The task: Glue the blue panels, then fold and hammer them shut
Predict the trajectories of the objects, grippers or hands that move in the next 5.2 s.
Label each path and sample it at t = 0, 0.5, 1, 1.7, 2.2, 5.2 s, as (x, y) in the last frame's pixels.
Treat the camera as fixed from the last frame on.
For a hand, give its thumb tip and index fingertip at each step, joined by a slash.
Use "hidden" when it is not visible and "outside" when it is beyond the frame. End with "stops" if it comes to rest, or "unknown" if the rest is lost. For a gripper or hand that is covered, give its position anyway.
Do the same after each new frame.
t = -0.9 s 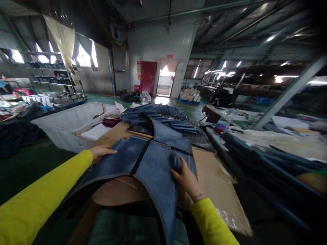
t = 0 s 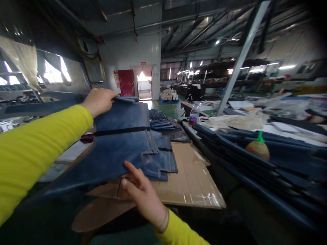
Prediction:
blue panel bundle with black stripe: (121, 133) (147, 141) (146, 145) (146, 147) (145, 148) (137, 140)
left hand: (113, 101)/(114, 98) (146, 119)/(147, 121) (146, 128)/(148, 129) (145, 135)/(144, 133) (142, 135)/(143, 133) unknown
right hand: (124, 180)/(126, 162) (130, 179)/(134, 165) (125, 190)/(131, 173) (143, 175)/(139, 167) (145, 175)/(141, 170) (109, 208)/(112, 180)

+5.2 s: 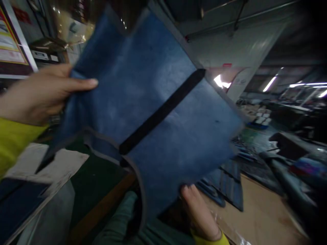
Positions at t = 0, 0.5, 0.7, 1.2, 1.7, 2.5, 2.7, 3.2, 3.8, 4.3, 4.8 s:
blue panel bundle with black stripe: (161, 114) (185, 153) (178, 160) (178, 163) (176, 178) (179, 182) (178, 182) (178, 180) (198, 114) (202, 146) (197, 157)
left hand: (104, 91)/(108, 87) (153, 141)/(151, 134) (152, 147)/(150, 141) (155, 148)/(155, 149) (152, 158)/(151, 157) (155, 164)/(153, 160) (154, 163)/(149, 157) (156, 162)/(154, 159) (197, 81)/(196, 78) (218, 125)/(217, 128) (204, 142)/(210, 142)
right hand: (182, 183)/(179, 165) (233, 186)/(240, 177) (213, 182)/(221, 175) (209, 174)/(212, 177) (216, 184)/(216, 188) (220, 184)/(226, 195) (217, 185)/(222, 193) (220, 188)/(226, 175) (231, 147)/(229, 133) (199, 161)/(194, 156) (194, 163)/(188, 161)

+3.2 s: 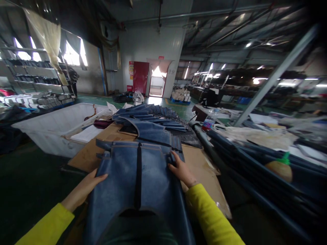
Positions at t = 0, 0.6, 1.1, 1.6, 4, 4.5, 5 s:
blue panel bundle with black stripe: (138, 177) (137, 107) (151, 135) (151, 145) (153, 143) hidden hidden
blue panel bundle with black stripe: hidden hidden hidden hidden (68, 151) (137, 115) (143, 138)
left hand: (109, 173)/(110, 168) (125, 71)/(124, 67) (158, 112)/(158, 115) (153, 129)/(158, 128) unknown
right hand: (170, 165)/(172, 151) (165, 134)/(163, 121) (149, 153)/(145, 149) (147, 155)/(144, 154) (120, 181)/(117, 162) (138, 139)/(134, 138) (137, 140)/(134, 141)

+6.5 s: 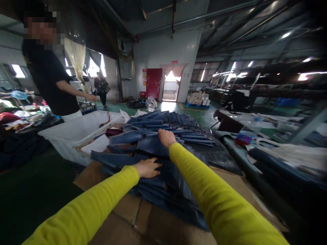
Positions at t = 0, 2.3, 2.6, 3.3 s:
glue bottle with green nozzle: hidden hidden (299, 213) (261, 195)

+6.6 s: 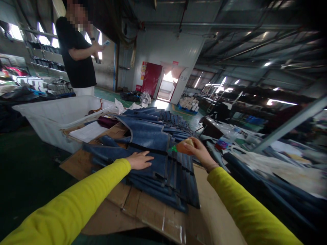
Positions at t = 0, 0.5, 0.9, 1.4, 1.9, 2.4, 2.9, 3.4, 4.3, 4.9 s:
glue bottle with green nozzle: (184, 146) (184, 148) (184, 151) (185, 158) (187, 168) (188, 172) (185, 169) (183, 166) (182, 149) (182, 137)
right hand: (185, 143)/(187, 138) (185, 145)/(187, 141) (185, 149)/(187, 143) (186, 155)/(187, 149) (190, 163)/(188, 157) (192, 168)/(190, 161) (189, 167)/(188, 159) (185, 167)/(186, 155) (181, 152)/(186, 142) (180, 139)/(186, 130)

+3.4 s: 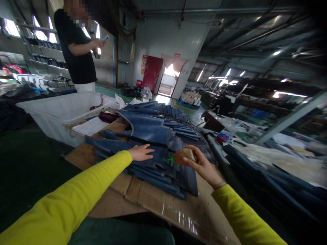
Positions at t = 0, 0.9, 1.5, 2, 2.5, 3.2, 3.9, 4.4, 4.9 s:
glue bottle with green nozzle: (182, 157) (181, 141) (182, 130) (184, 139) (191, 136) (190, 145) (190, 147) (190, 156) (190, 169)
right hand: (184, 158)/(186, 147) (181, 144)/(185, 135) (180, 132)/(186, 123) (186, 135)/(186, 132) (191, 133)/(196, 129) (192, 139)/(191, 138) (193, 144)/(192, 140) (193, 154)/(193, 147) (195, 166)/(193, 158)

